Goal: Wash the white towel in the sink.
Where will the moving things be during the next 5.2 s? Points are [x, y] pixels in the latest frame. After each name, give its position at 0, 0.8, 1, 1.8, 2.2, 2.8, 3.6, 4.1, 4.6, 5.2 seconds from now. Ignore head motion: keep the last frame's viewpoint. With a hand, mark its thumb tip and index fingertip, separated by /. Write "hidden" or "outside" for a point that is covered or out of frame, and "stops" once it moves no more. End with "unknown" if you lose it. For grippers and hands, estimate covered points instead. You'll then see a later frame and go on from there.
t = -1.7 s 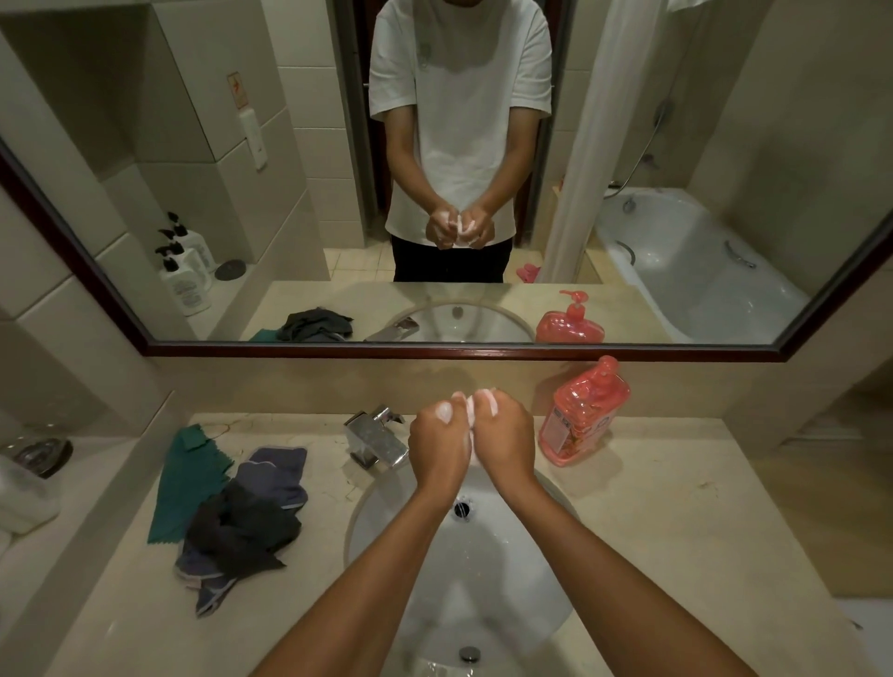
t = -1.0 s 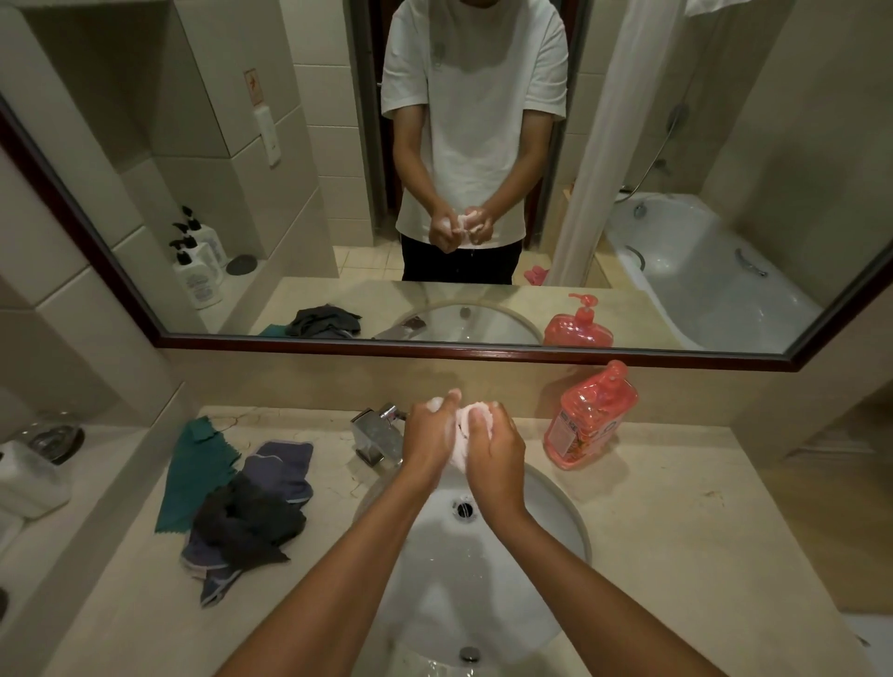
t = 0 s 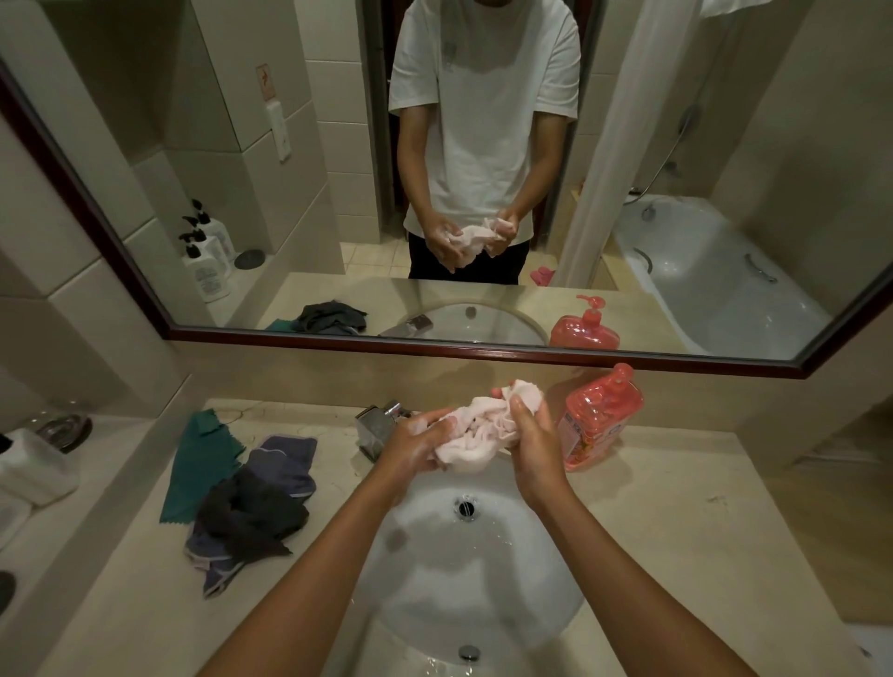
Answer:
white towel: [479, 429] [477, 433] [478, 439] [460, 435] [469, 453] [472, 475] [478, 473] [465, 481] [473, 487] [481, 480]
left hand: [456, 418]/[458, 414] [468, 376]/[473, 416] [474, 366]/[458, 405] [448, 345]/[445, 379] [452, 365]/[469, 402] [460, 373]/[472, 415] [467, 372]/[475, 412] [452, 369]/[459, 406] [464, 382]/[463, 419] [477, 378]/[478, 419]
right hand: [509, 398]/[505, 388] [498, 389]/[480, 383] [482, 395]/[459, 410] [499, 420]/[503, 426] [477, 372]/[469, 400] [489, 375]/[482, 407] [497, 371]/[502, 406] [476, 392]/[481, 436] [490, 390]/[491, 417] [505, 390]/[500, 414]

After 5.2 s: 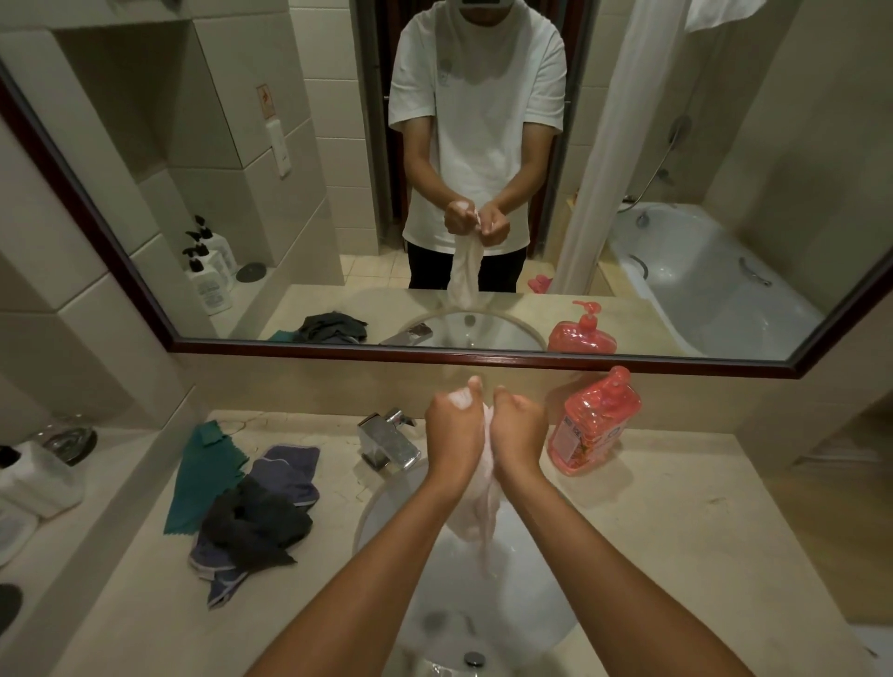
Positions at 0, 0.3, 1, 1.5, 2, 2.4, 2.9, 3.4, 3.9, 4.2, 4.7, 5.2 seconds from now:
white towel: [483, 482] [481, 480] [469, 485] [481, 484] [473, 468] [467, 467] [501, 462] [478, 480] [476, 471] [483, 473] stops
left hand: [478, 382]/[479, 422] [465, 375]/[471, 414] [457, 379]/[469, 409] [463, 387]/[477, 415] [450, 368]/[465, 403] [449, 362]/[482, 388] [472, 439]/[483, 444] [464, 399]/[488, 429] [465, 381]/[475, 417] [475, 385]/[487, 418] [459, 389]/[473, 418] [475, 393]/[483, 439]
right hand: [505, 394]/[500, 417] [493, 387]/[492, 417] [487, 403]/[487, 428] [490, 398]/[491, 418] [480, 389]/[484, 417] [475, 412]/[464, 409] [528, 394]/[527, 395] [487, 409]/[485, 443] [488, 410]/[489, 439] [500, 398]/[501, 433] [490, 404]/[490, 434] [493, 391]/[485, 421]

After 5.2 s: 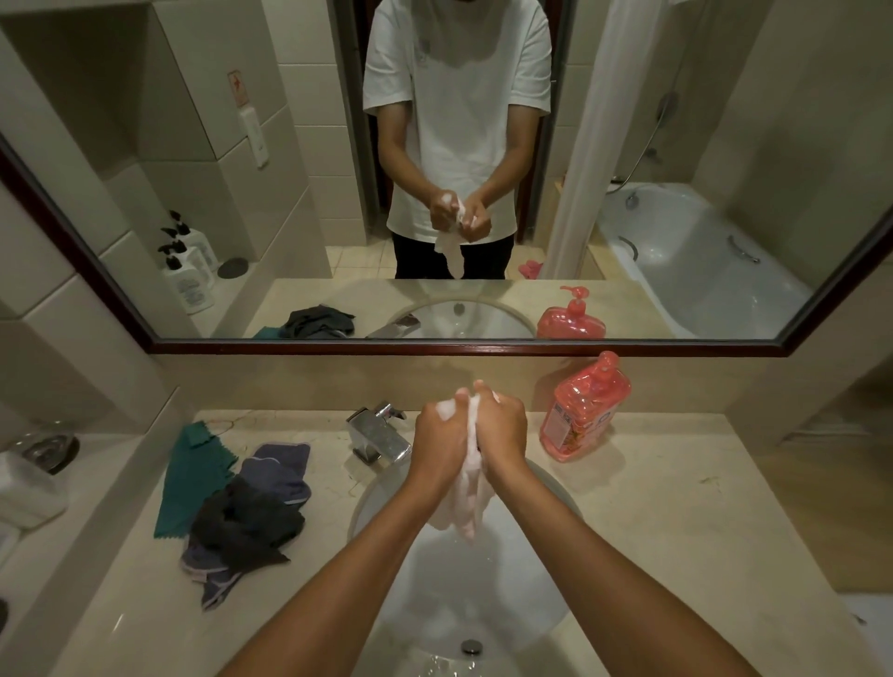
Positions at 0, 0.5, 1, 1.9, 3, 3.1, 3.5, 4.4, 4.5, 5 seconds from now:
white towel: [470, 468] [468, 469] [454, 449] [476, 437] [442, 442] [446, 448] [467, 455] [469, 419] [467, 422] [456, 433]
left hand: [460, 386]/[469, 431] [468, 382]/[474, 423] [439, 365]/[448, 404] [448, 382]/[456, 402] [427, 374]/[443, 407] [432, 377]/[451, 407] [449, 385]/[445, 431] [441, 391]/[477, 410] [436, 391]/[471, 408] [439, 372]/[442, 414]
right hand: [479, 382]/[471, 413] [490, 388]/[470, 420] [471, 398]/[455, 405] [508, 373]/[505, 382] [456, 382]/[458, 415] [459, 380]/[462, 418] [467, 403]/[465, 411] [481, 377]/[478, 376] [482, 381]/[487, 371] [471, 386]/[474, 420]

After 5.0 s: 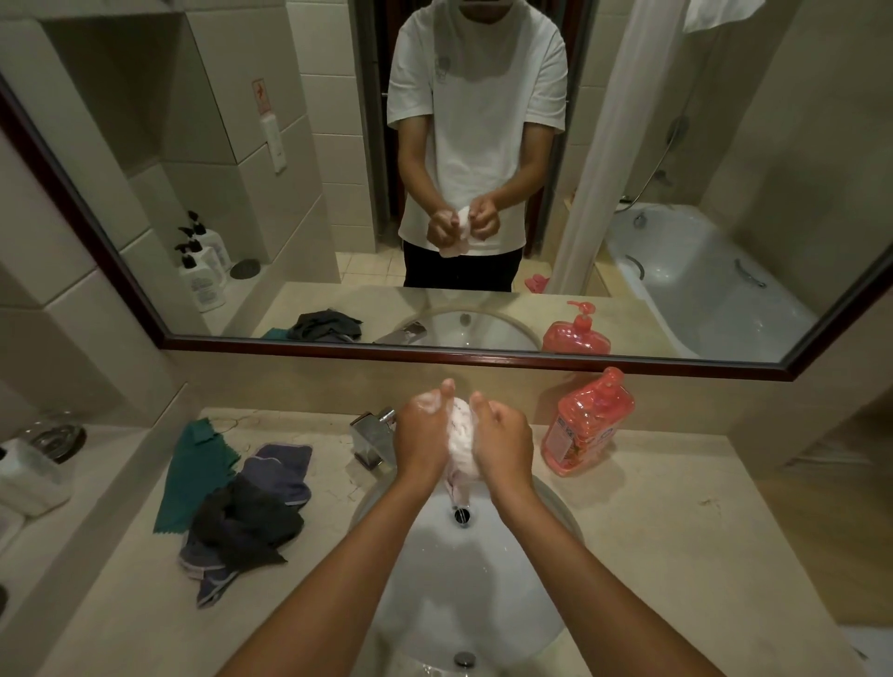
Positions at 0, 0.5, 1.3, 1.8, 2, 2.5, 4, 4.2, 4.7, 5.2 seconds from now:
white towel: [460, 440] [473, 449] [473, 454] [460, 445] [467, 454] [457, 453] [472, 444] [468, 443] [470, 424] [464, 426]
left hand: [446, 379]/[447, 420] [463, 392]/[457, 439] [462, 393]/[456, 429] [456, 390]/[462, 423] [461, 394]/[458, 425] [434, 377]/[456, 408] [457, 390]/[471, 412] [448, 391]/[459, 415] [454, 396]/[477, 398] [449, 381]/[464, 397]
right hand: [477, 394]/[479, 428] [486, 392]/[488, 423] [476, 408]/[472, 413] [477, 395]/[476, 429] [479, 404]/[475, 415] [456, 407]/[447, 420] [473, 405]/[468, 418] [478, 406]/[474, 419] [477, 402]/[479, 371] [478, 395]/[464, 380]

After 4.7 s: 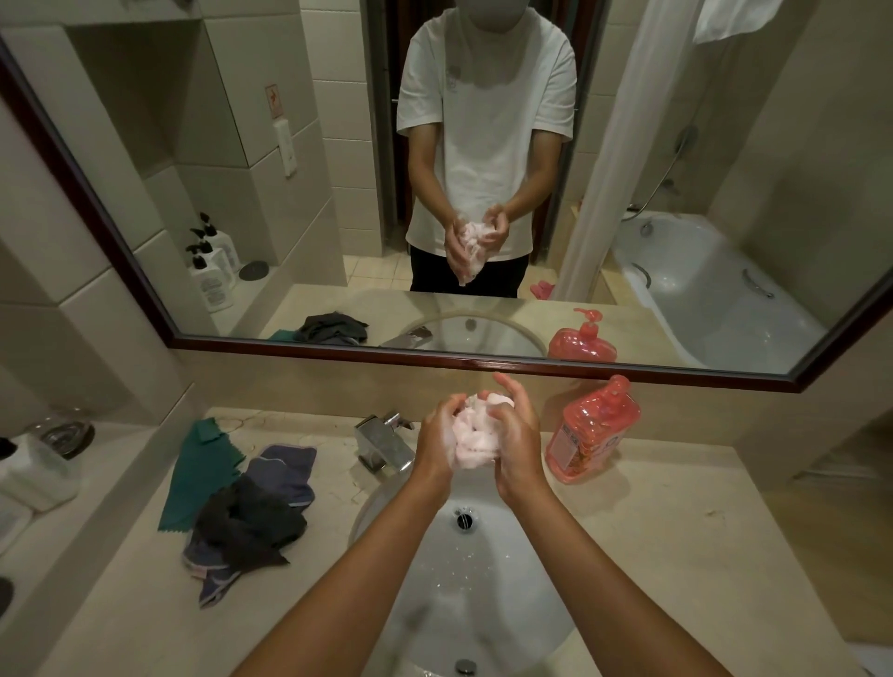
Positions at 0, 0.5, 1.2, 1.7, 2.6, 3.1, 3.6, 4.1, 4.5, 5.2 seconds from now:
white towel: [476, 430] [471, 431] [488, 439] [473, 433] [475, 437] [485, 440] [487, 430] [486, 437] [481, 441] [482, 476]
left hand: [461, 401]/[483, 404] [456, 386]/[471, 403] [476, 394]/[482, 427] [464, 392]/[477, 417] [464, 397]/[473, 430] [467, 398]/[473, 425] [484, 417]/[484, 415] [469, 395]/[478, 416] [437, 376]/[454, 400] [478, 404]/[486, 429]
right hand: [484, 408]/[486, 377] [485, 401]/[471, 385] [487, 403]/[480, 417] [489, 399]/[484, 418] [489, 405]/[484, 424] [484, 402]/[479, 410] [518, 390]/[508, 380] [524, 396]/[504, 402] [513, 399]/[505, 412] [506, 391]/[499, 414]

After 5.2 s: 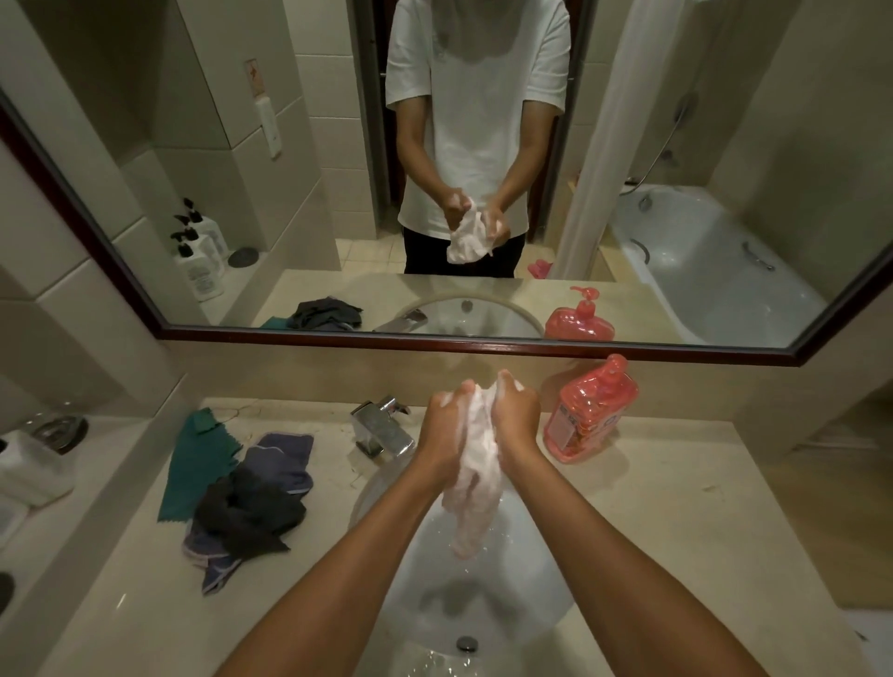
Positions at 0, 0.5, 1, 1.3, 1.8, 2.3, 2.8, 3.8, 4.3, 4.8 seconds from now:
white towel: [477, 461] [453, 446] [471, 454] [465, 452] [456, 448] [436, 481] [423, 496] [405, 484] [409, 485] [413, 495]
left hand: [472, 388]/[481, 413] [442, 381]/[465, 406] [439, 414]/[479, 429] [451, 399]/[470, 412] [420, 404]/[440, 398] [419, 449]/[421, 443] [410, 472]/[420, 479] [376, 472]/[384, 470] [375, 473]/[389, 470] [391, 480]/[411, 494]
right hand: [501, 374]/[494, 397] [457, 412]/[458, 412] [492, 397]/[479, 413] [481, 411]/[453, 430] [475, 428]/[437, 431] [447, 446]/[439, 467] [441, 464]/[431, 466] [410, 404]/[404, 401] [430, 451]/[419, 464] [420, 462]/[411, 468]

